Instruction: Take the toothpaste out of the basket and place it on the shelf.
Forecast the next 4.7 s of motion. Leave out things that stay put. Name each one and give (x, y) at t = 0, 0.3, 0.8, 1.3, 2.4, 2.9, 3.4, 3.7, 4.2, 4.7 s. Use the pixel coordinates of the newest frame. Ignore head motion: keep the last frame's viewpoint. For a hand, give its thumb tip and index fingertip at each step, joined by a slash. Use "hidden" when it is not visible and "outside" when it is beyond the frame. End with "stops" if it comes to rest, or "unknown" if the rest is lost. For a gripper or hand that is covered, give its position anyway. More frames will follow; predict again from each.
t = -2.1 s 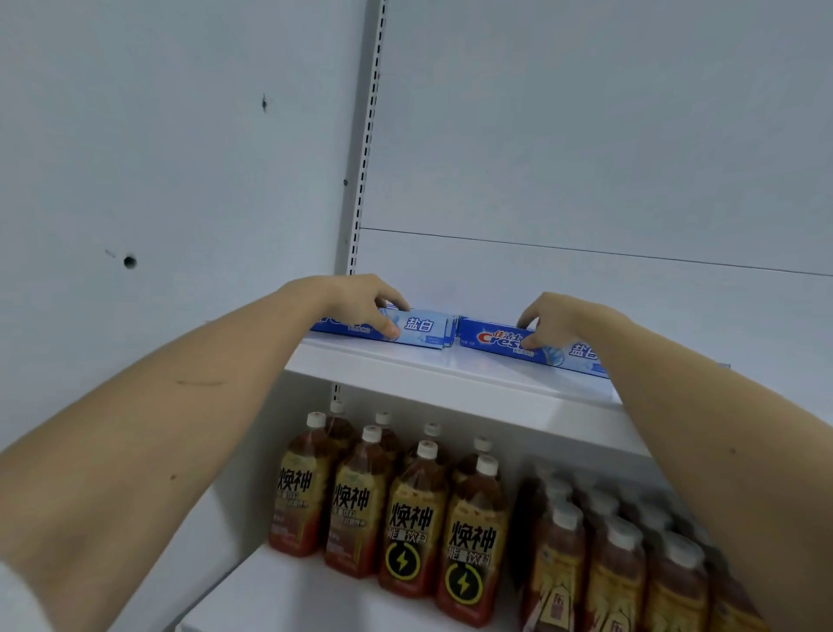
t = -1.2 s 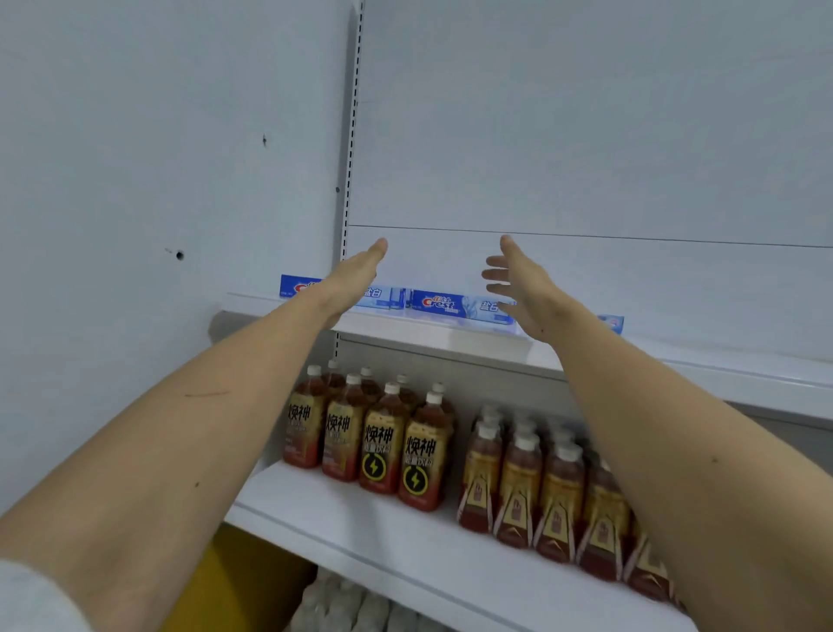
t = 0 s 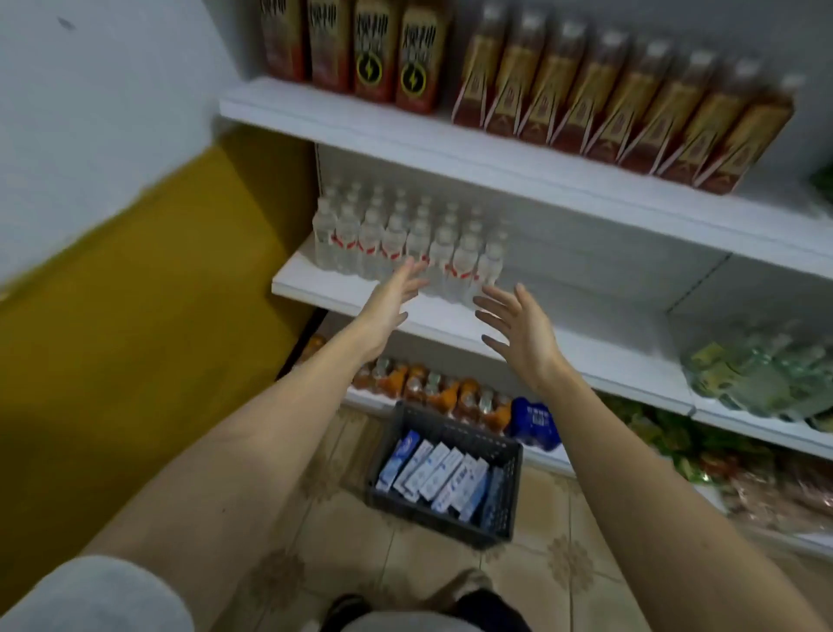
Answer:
blue Crest toothpaste box: hidden hidden hidden hidden (472, 505) (471, 499) (463, 476) (462, 460) (475, 397) (440, 275)
blue Crest toothpaste box: (492, 496) (492, 496) (492, 496) (492, 496) (481, 501) (484, 502) (488, 486) (494, 456) (509, 398) (525, 344)
left hand: (410, 264)/(427, 270) (439, 345)/(450, 352) (475, 427)/(475, 437) (464, 497)/(463, 492) (470, 523)/(462, 505) (481, 505)/(473, 505) (463, 487)/(461, 488) (463, 471)/(464, 471) (480, 410)/(479, 408) (453, 284)/(453, 283)
right hand: (514, 292)/(481, 296) (526, 374)/(499, 376) (526, 458)/(515, 463) (486, 495)/(484, 496) (481, 477)/(490, 465) (482, 474)/(485, 477) (489, 449)/(487, 456) (491, 418)/(487, 426) (510, 360)/(509, 368) (514, 301)/(514, 313)

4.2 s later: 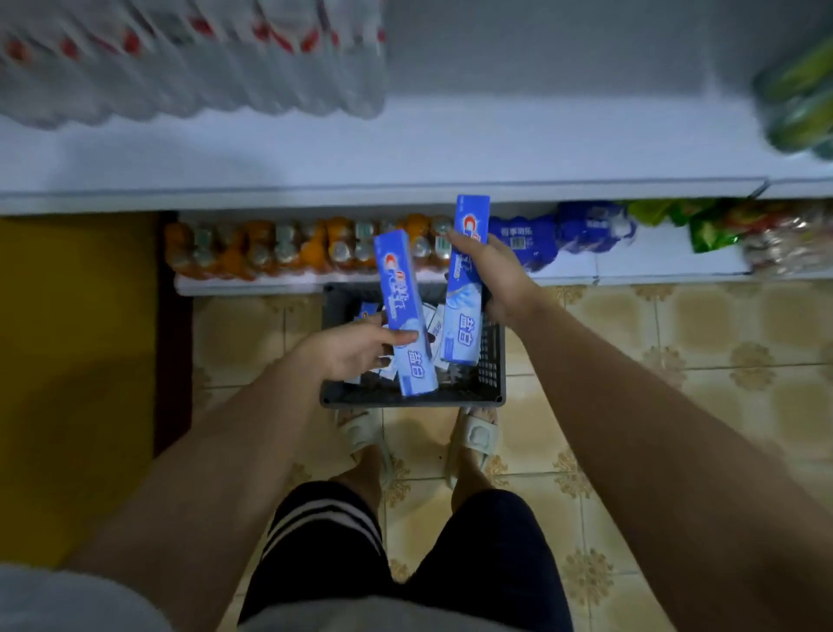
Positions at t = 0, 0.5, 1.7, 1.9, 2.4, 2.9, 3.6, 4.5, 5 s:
blue Crest toothpaste box: (405, 313) (160, 127) hidden hidden hidden hidden hidden hidden hidden
blue Crest toothpaste box: (465, 279) (460, 230) hidden hidden hidden hidden hidden hidden hidden
left hand: (417, 338)/(417, 323) (188, 147)/(203, 132) unknown
right hand: (447, 235)/(450, 246) (380, 153)/(402, 178) unknown

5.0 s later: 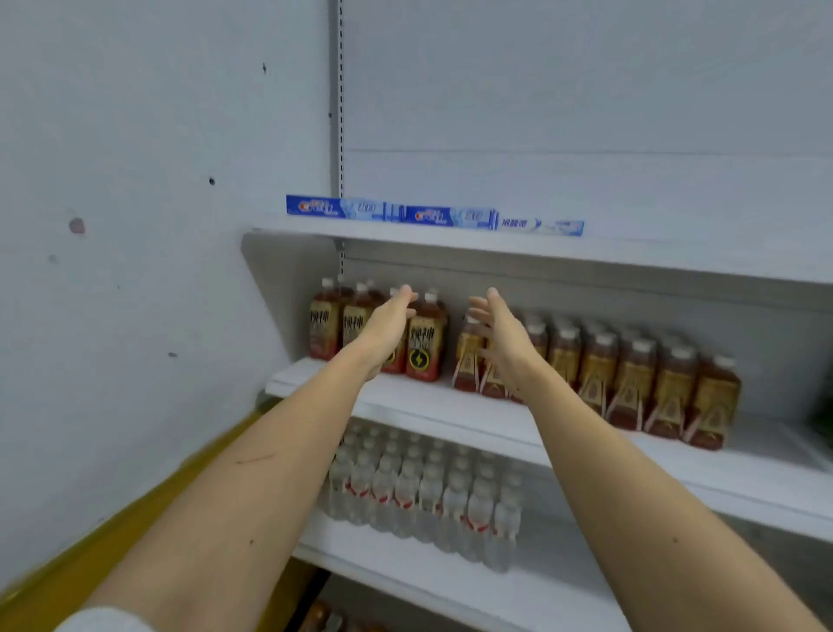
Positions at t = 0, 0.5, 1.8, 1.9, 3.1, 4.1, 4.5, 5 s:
left hand: (407, 294)/(420, 303) (408, 537)/(419, 543) outside outside outside outside outside outside
right hand: (487, 300)/(466, 309) (489, 557)/(468, 562) outside outside outside outside outside outside

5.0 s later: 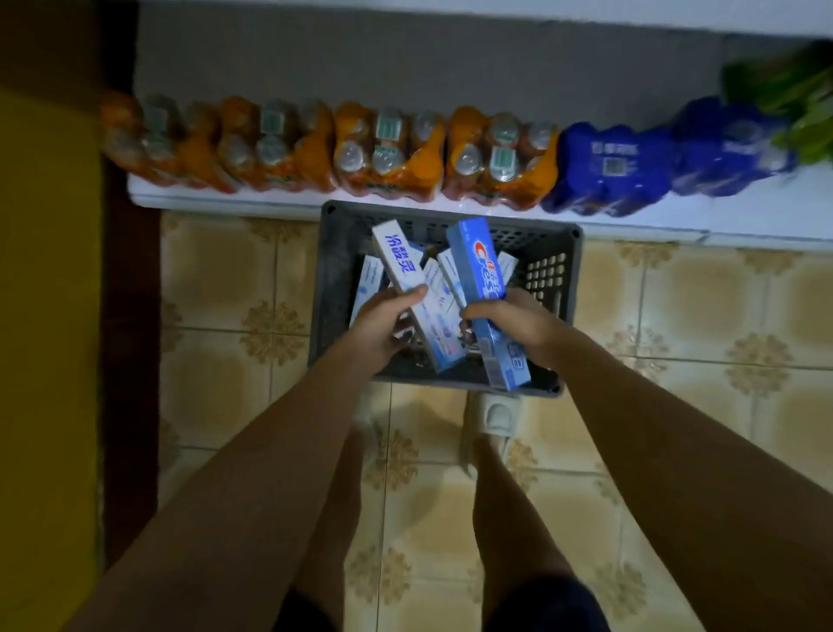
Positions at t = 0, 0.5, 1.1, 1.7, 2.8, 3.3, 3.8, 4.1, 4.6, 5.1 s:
blue Crest toothpaste box: (488, 304) outside hidden hidden hidden hidden hidden hidden hidden hidden

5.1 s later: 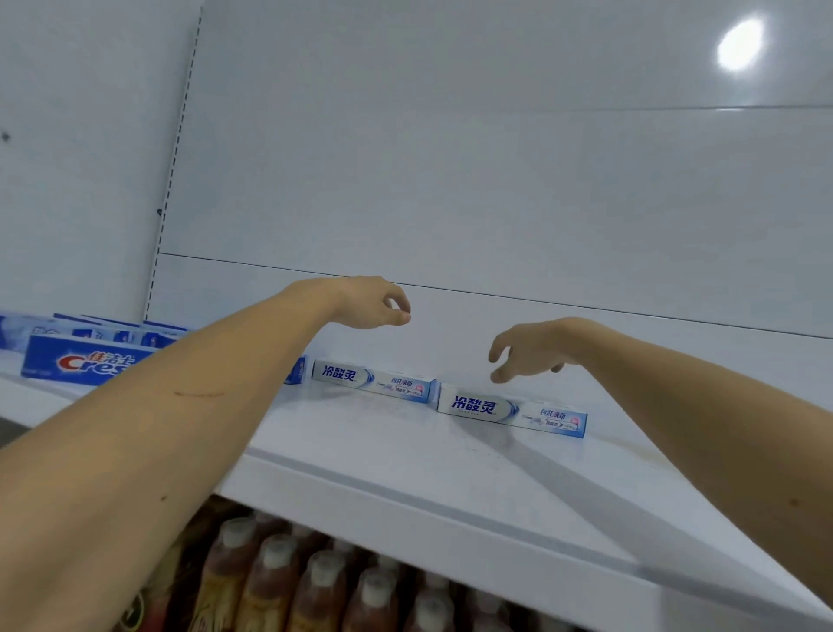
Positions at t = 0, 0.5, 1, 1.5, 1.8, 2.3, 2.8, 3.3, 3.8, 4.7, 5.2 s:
left hand: (410, 314)/(408, 312) (394, 355)/(400, 354) (252, 457)/(301, 437) outside outside unknown
right hand: (492, 374)/(494, 357) (429, 371)/(440, 369) (403, 542)/(403, 481) unknown

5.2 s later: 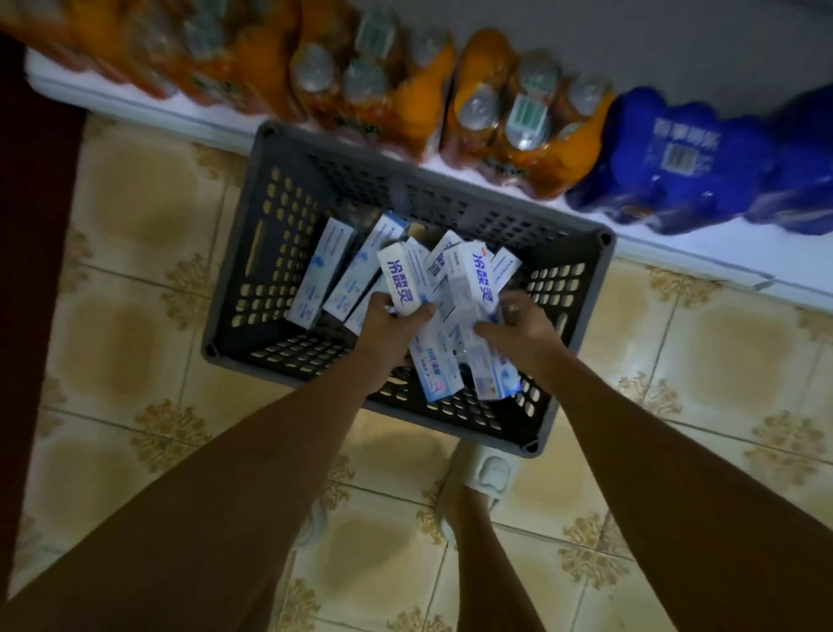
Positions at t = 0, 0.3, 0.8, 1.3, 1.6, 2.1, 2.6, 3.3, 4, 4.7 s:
white and light blue toothpaste box: (420, 321) (401, 381) hidden hidden hidden hidden hidden hidden hidden hidden
white and light blue toothpaste box: (483, 321) (477, 363) hidden hidden hidden hidden hidden hidden hidden hidden
left hand: (432, 305)/(408, 301) (443, 361)/(434, 351) unknown
right hand: (475, 324)/(491, 308) (454, 371)/(494, 339) unknown

